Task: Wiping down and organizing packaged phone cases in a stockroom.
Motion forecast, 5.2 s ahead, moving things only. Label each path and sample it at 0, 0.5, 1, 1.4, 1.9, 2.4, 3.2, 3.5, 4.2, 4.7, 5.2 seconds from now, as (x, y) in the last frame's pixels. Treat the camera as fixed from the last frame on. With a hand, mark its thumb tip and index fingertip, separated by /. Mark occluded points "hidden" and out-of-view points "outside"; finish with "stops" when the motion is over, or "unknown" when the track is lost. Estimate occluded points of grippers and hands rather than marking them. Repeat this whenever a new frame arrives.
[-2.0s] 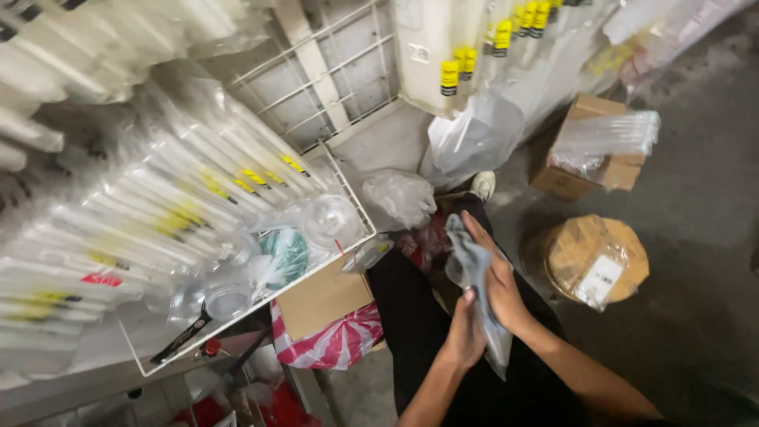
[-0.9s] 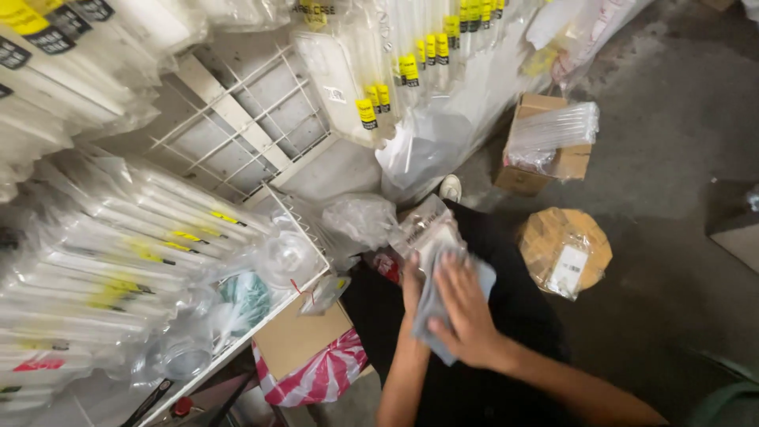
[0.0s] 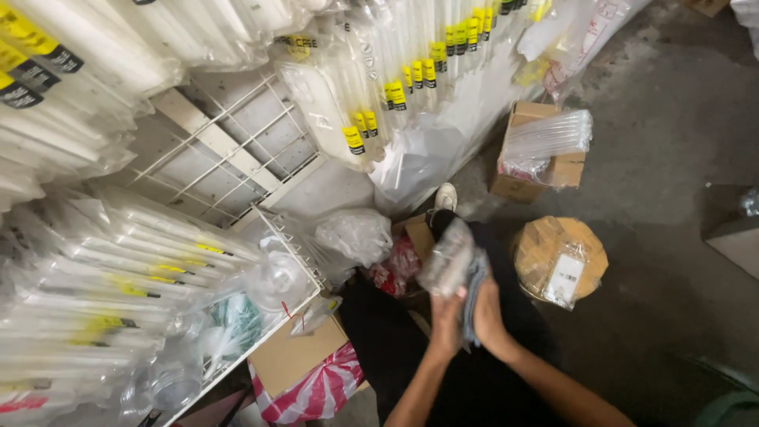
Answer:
grey-blue cleaning cloth: (473, 297) (477, 331) (482, 287) (476, 265) (454, 298) (450, 324) (468, 287) (446, 264) (458, 338) (477, 327) (510, 319)
phone case in clear bag: (448, 267) (450, 276) (468, 293) (461, 289) (454, 286) (452, 265) (445, 294) (461, 311) (442, 285) (453, 291) (487, 274)
left hand: (475, 298)/(464, 261) (436, 259)/(401, 236) (464, 276)/(465, 241) (434, 271)/(450, 262) (441, 275)/(452, 270) (436, 291)/(448, 269) (431, 275)/(429, 256) (452, 284)/(449, 252) (424, 276)/(429, 248) (426, 263)/(427, 227) (496, 280)/(485, 244)
right hand: (482, 279)/(467, 254) (486, 307)/(474, 295) (482, 290)/(483, 249) (460, 266)/(472, 227) (460, 289)/(463, 248) (446, 302)/(435, 274) (446, 273)/(451, 239) (446, 259)/(451, 221) (431, 308)/(426, 274) (471, 309)/(463, 284) (504, 293)/(490, 266)

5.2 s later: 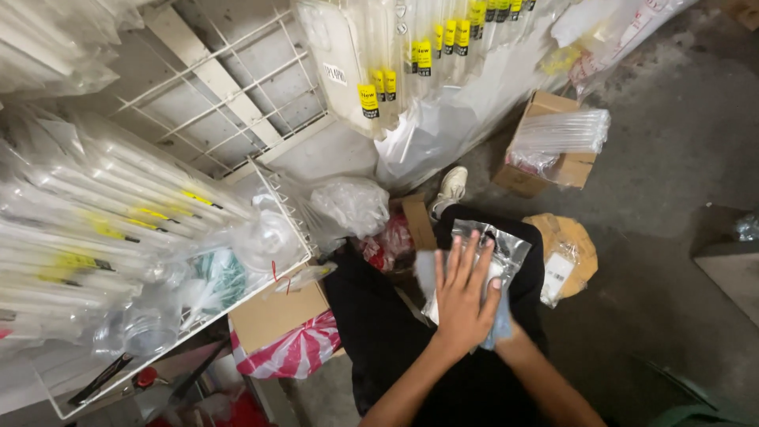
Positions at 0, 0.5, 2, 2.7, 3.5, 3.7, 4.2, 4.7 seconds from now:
grey-blue cleaning cloth: (498, 318) (481, 322) (386, 307) (447, 324) (529, 369) (539, 351) (567, 373) (579, 327)
phone case in clear bag: (480, 270) (458, 251) (344, 297) hidden hidden hidden hidden hidden
phone case in clear bag: (557, 274) (557, 274) (557, 274) (557, 274) (552, 312) (566, 313) (526, 265) (483, 294)
left hand: (496, 280)/(491, 242) (469, 259)/(469, 225) (325, 285)/(294, 262) (366, 309)/(300, 300) (558, 344)/(558, 321) (555, 326)/(549, 306) (523, 242)/(520, 246) (451, 269)/(482, 264)
right hand: (496, 292)/(486, 263) (488, 330)/(477, 288) (371, 293)/(371, 293) (451, 299)/(438, 300) (531, 329)/(558, 336) (554, 337)/(563, 338) (565, 333)/(563, 316) (545, 316)/(545, 277)

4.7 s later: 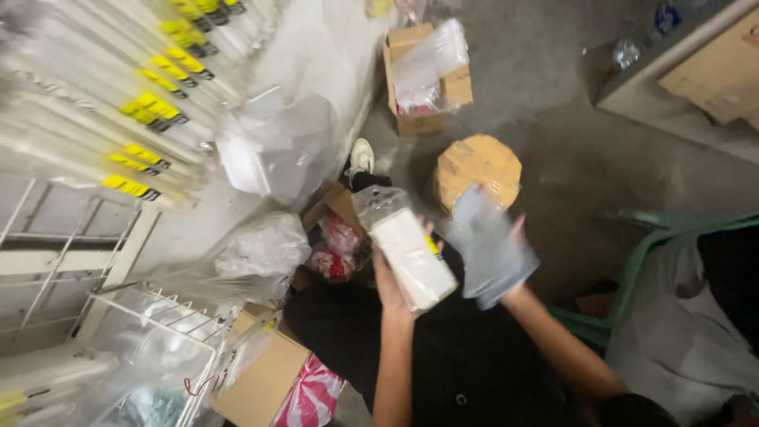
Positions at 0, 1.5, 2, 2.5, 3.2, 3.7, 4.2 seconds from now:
grey-blue cleaning cloth: (489, 247) (419, 222) (406, 261) (395, 323) (414, 252) (395, 313) (392, 307)
phone case in clear bag: (408, 253) (426, 279) (406, 276) (390, 260) (410, 265) (394, 238) (387, 241)
left hand: (371, 244)/(400, 222) (402, 247)/(422, 238) (392, 235)/(399, 193) (376, 237)/(377, 192) (384, 227)/(396, 203) (374, 220)/(383, 210) (378, 233)/(377, 188)
right hand: (455, 253)/(444, 215) (421, 220)/(418, 177) (408, 250)/(402, 213) (391, 295)/(393, 249) (415, 258)/(411, 231) (392, 300)/(392, 251) (392, 297)/(388, 249)

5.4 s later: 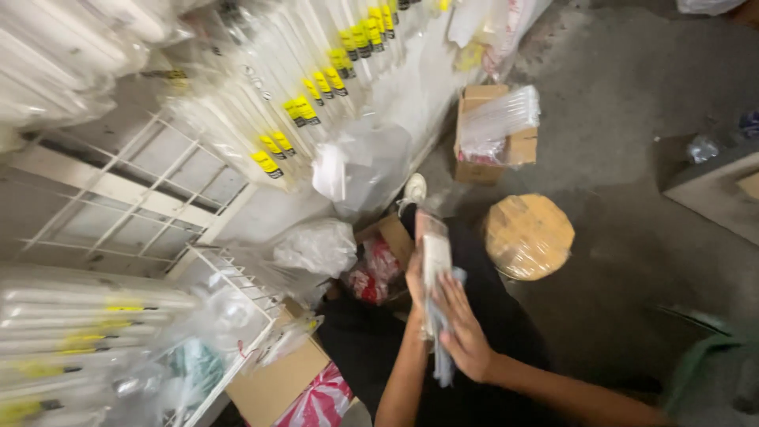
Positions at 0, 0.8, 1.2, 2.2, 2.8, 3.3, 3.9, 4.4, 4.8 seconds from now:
grey-blue cleaning cloth: (442, 326) (453, 282) (451, 238) (453, 255) (481, 222) (436, 326) (454, 255) (506, 299) (475, 259)
phone case in clear bag: (434, 267) (442, 290) (472, 309) (456, 327) (457, 302) (458, 268) (455, 300) (434, 283) (474, 322)
left hand: (439, 263)/(427, 244) (452, 286)/(433, 256) (476, 318)/(451, 247) (438, 299)/(453, 275) (433, 278)/(439, 277) (444, 283)/(455, 270) (448, 280)/(447, 257) (421, 271)/(428, 256) (451, 295)/(470, 282)
right hand: (444, 323)/(440, 277) (447, 274)/(456, 238) (475, 235)/(464, 231) (444, 279)/(440, 245) (505, 206)/(498, 204) (425, 332)/(422, 293) (456, 256)/(460, 232) (514, 292)/(496, 283) (480, 263)/(482, 232)

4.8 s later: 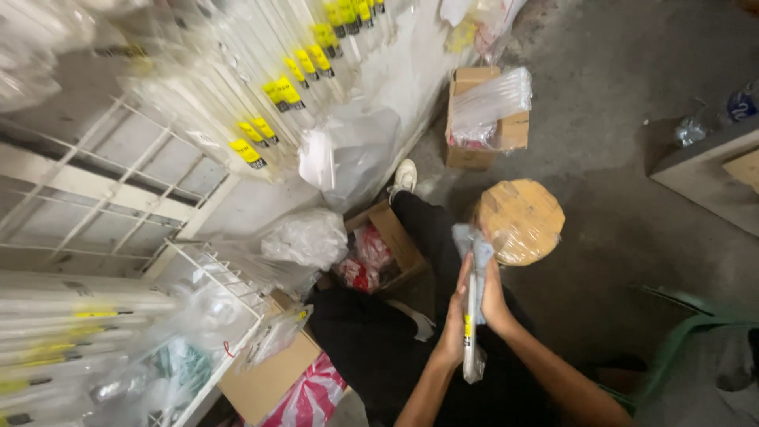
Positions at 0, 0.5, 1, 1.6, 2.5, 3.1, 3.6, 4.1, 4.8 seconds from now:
grey-blue cleaning cloth: (474, 255) (469, 215) (448, 333) (473, 243) (496, 250) (449, 345) outside (384, 386) (375, 349)
phone case in clear bag: (472, 318) (491, 321) (456, 259) (475, 315) (486, 316) (382, 347) (336, 418) (348, 396) (338, 360)
left hand: (449, 290)/(468, 277) (477, 292)/(475, 263) (424, 269)/(432, 259) (472, 289)/(485, 275) (503, 325)/(497, 265) (358, 348)/(333, 323) outside/(296, 364) (315, 399)/(330, 350) (314, 362)/(310, 355)
right hand: (480, 259)/(481, 227) (480, 193)/(474, 189) (453, 326)/(447, 294) (483, 237)/(472, 218) (507, 234)/(495, 232) (422, 340)/(410, 324) (377, 424)/(353, 405) (365, 391)/(346, 354) (348, 334)/(347, 330)

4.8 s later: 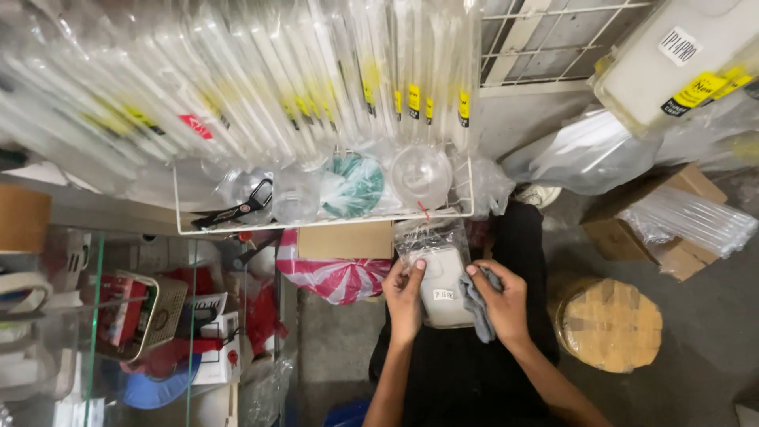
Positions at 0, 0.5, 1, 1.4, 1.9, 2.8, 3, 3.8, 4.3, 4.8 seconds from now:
grey-blue cleaning cloth: (479, 302) (470, 298) (467, 268) (482, 294) (501, 260) (436, 264) (427, 263) (522, 261) (642, 337) (654, 313)
bunch of bagged phone cases on red hook: (427, 229) (427, 229) (426, 229) (426, 268) (425, 301) (415, 306) (403, 307) (435, 299) (580, 282) (599, 298)
left hand: (423, 266)/(421, 258) (425, 260)/(422, 253) (417, 254)/(379, 224) (420, 267)/(406, 242) (408, 275)/(404, 260) (411, 276)/(402, 265) (400, 274)/(390, 258) (426, 291)/(403, 257) (518, 37)/(605, 10) outside
right hand: (468, 273)/(468, 270) (462, 266)/(461, 265) (443, 249)/(460, 212) (450, 272)/(447, 251) (432, 251)/(431, 225) (410, 238)/(410, 238) (406, 233)/(405, 236) (458, 250)/(458, 242) (618, 302)/(628, 295) (621, 280)/(624, 271)

